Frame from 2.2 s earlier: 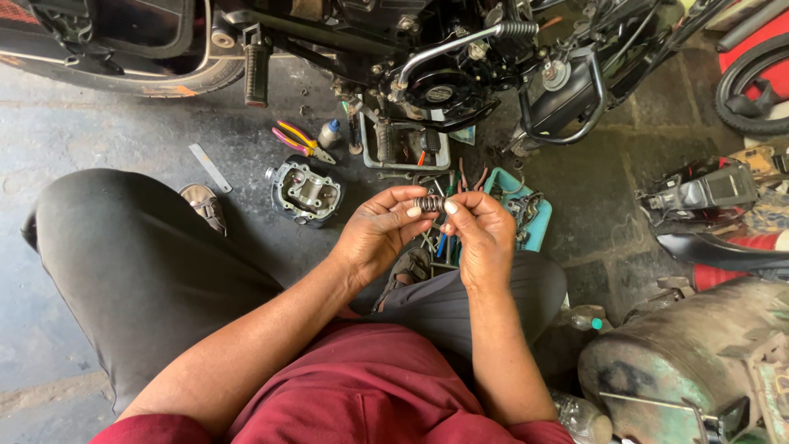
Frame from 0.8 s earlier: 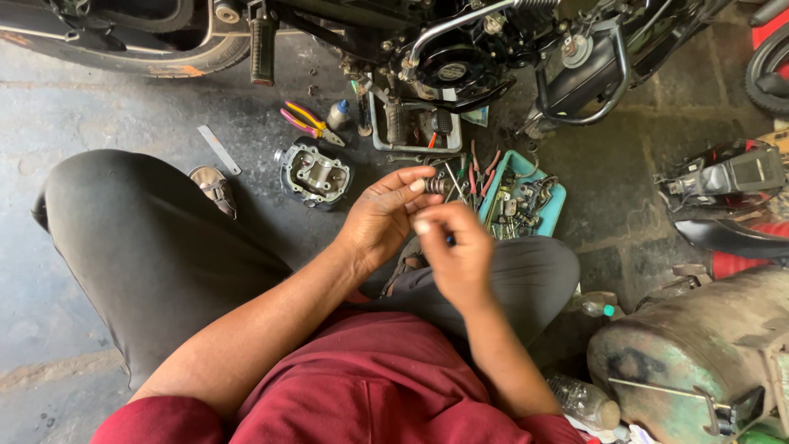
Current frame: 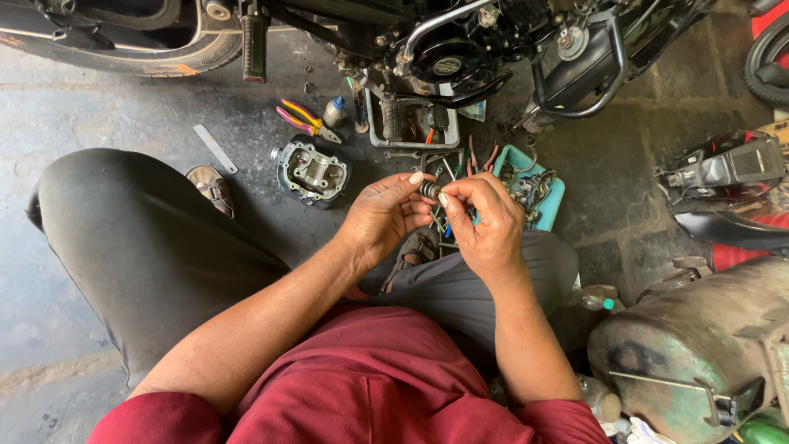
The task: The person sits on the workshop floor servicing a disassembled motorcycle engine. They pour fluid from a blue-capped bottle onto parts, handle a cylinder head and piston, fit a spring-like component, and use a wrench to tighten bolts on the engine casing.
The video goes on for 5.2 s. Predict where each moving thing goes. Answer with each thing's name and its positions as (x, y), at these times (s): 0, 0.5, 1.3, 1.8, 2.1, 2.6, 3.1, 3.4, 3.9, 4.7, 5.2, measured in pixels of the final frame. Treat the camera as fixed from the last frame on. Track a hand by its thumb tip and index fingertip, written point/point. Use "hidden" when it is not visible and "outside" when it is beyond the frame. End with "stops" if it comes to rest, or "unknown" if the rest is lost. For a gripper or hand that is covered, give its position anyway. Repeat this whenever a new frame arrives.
small metal valve spring: (430, 190) (431, 191) (361, 217) (342, 182) (334, 174) (332, 179) (329, 177) (330, 179) hidden hidden hidden
C-shaped valve spring compressor with T-handle: (438, 168) (438, 168) (438, 168) (438, 168) (438, 168) (438, 168) (438, 168) (438, 168) (438, 168) (444, 186) (462, 214)
left hand: (414, 176)/(429, 181) (414, 176)/(426, 183) (354, 204)/(363, 214) (336, 185)/(336, 183) (323, 194)/(323, 191) (323, 199)/(322, 198) (322, 202)/(324, 201) (322, 201)/(324, 201) (323, 182)/(323, 183) (332, 246)/(328, 237) (452, 265)/(430, 213)
right hand: (443, 193)/(451, 190) (457, 189)/(456, 181) (364, 210)/(356, 202) (340, 164)/(332, 157) (332, 162)/(326, 157) (327, 169)/(323, 163) (328, 168)/(324, 161) (330, 170)/(333, 168) (411, 189)/(423, 194) (456, 194)/(451, 206) (498, 198)/(473, 204)

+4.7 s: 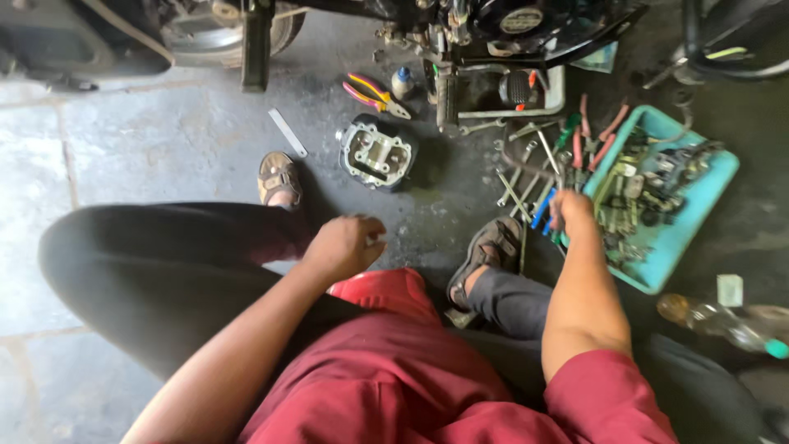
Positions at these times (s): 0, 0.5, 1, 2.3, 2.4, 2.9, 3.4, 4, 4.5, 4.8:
C-shaped valve spring compressor with T-handle: (540, 166) (535, 225) (460, 222) (454, 216) (462, 220) (454, 222) (456, 218) (463, 218) (448, 201) (441, 192)
left hand: (381, 247)/(379, 234) (525, 281)/(504, 212) (486, 234)/(474, 233) (466, 225)/(460, 229) (470, 230)/(458, 234) (463, 229)/(458, 235) (468, 230)/(456, 240) (472, 226)/(464, 236) (464, 207)/(454, 222) (458, 200)/(449, 216)
right hand: (557, 177)/(549, 191) (580, 219)/(544, 222) (471, 235)/(486, 223) (463, 168)/(441, 147) (452, 177)/(446, 169) (443, 200)/(450, 185) (463, 174)/(470, 157) (450, 182)/(451, 178) (450, 187)/(457, 174) (453, 135)/(438, 123)

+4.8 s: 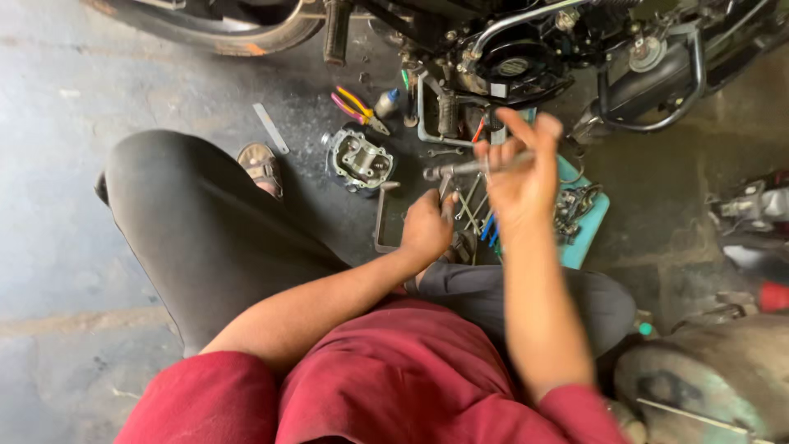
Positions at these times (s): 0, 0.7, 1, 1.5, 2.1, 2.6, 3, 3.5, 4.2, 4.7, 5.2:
aluminium cylinder head: (360, 160) (360, 160) (359, 155) (350, 163) (349, 165) (325, 168) (307, 174) (302, 180) (323, 192) (322, 190) (315, 193)
C-shaped valve spring compressor with T-handle: (444, 187) (380, 159) (320, 196) (330, 215) (341, 228) (346, 220) (346, 210) (348, 207) (347, 223) (355, 226) (351, 206)
left hand: (455, 196)/(443, 211) (394, 175)/(392, 192) (340, 198)/(338, 205) (350, 223)/(352, 222) (348, 236)/(345, 230) (351, 219)/(345, 223) (344, 217)/(346, 214) (349, 228)/(350, 220) (356, 236)/(352, 237) (361, 229)/(354, 231) (374, 209)/(371, 220)
right hand: (506, 125)/(484, 120) (398, 197)/(407, 185) (351, 173)/(362, 122) (346, 179)/(342, 110) (335, 162)/(362, 107) (305, 162)/(356, 119) (287, 173)/(339, 127) (282, 180)/(335, 132) (301, 188)/(358, 151) (316, 167)/(350, 141) (381, 207)/(354, 189)

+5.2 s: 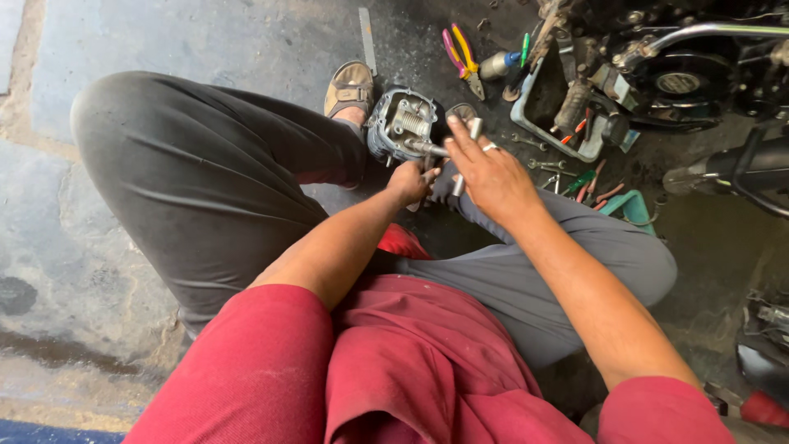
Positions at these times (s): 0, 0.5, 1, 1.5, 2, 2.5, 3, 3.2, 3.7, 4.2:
left hand: (445, 168)/(435, 177) (433, 162)/(421, 175) (433, 156)/(422, 167) (431, 163)/(417, 178) stops
right hand: (467, 171)/(450, 140) (442, 151)/(464, 141) (464, 141)/(457, 119) (458, 156)/(456, 127) (449, 149)/(456, 124) (467, 151)/(440, 129) (469, 151)/(459, 124) (458, 136)/(475, 127) (461, 136)/(478, 127) (467, 143)/(460, 119)

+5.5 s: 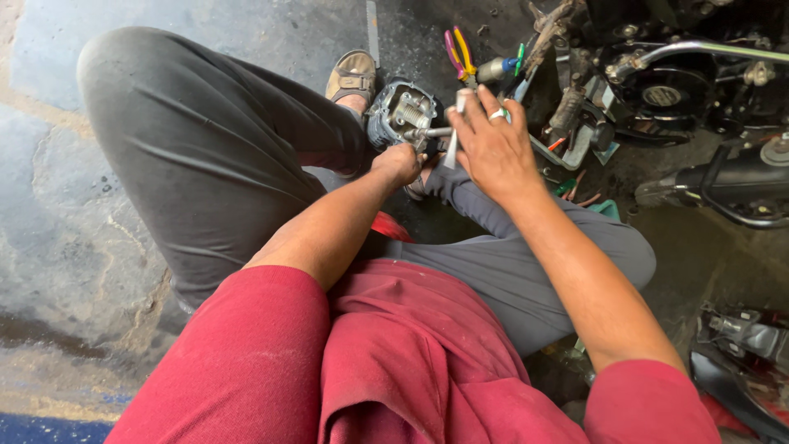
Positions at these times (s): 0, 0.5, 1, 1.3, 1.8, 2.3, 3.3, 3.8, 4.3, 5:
C-shaped valve spring compressor with T-handle: (424, 138) (426, 140) (425, 144) (425, 140) (420, 147) (411, 141) (409, 140) (408, 139) (416, 129) (407, 136)
left hand: (427, 155)/(411, 161) (430, 157)/(411, 161) (425, 160)/(411, 164) (426, 157)/(410, 161) (403, 176)/(400, 172) (412, 166)/(399, 170) (405, 158)/(393, 163) (405, 158)/(393, 164) (413, 145)/(412, 118) (430, 128)/(430, 107)
right hand: (459, 145)/(458, 113) (464, 140)/(445, 116) (445, 145)/(468, 145) (447, 123)/(462, 130) (460, 138)/(465, 98) (421, 127)/(438, 119) (428, 116)/(441, 88) (418, 113)/(430, 115) (438, 106)/(429, 120) (373, 169)/(375, 159)

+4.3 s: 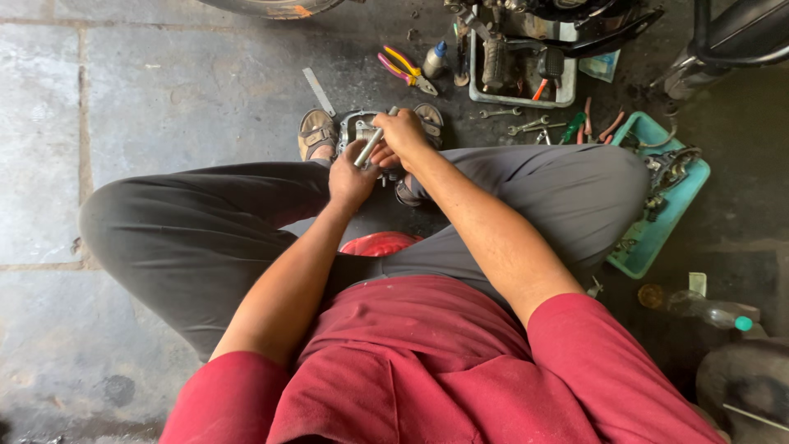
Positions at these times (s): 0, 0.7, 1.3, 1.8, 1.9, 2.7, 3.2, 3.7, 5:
C-shaped valve spring compressor with T-handle: (371, 148) (366, 158) (370, 152) (369, 144) (370, 146) (378, 154) (380, 156) (377, 173) (367, 175)
left hand: (378, 162)/(366, 140) (373, 141)/(371, 123) (386, 123)/(381, 105) (361, 81)/(384, 101) (359, 75)/(381, 100) (386, 87)/(383, 109) (384, 100)/(379, 121) (388, 124)/(387, 123) (377, 138)/(373, 135)
right hand: (375, 118)/(376, 135) (353, 200)/(356, 190) (351, 185)/(361, 192) (352, 175)/(357, 184) (348, 176)/(361, 186) (371, 179)/(385, 177) (379, 191)/(394, 195) (369, 200)/(382, 205) (365, 166)/(369, 148)

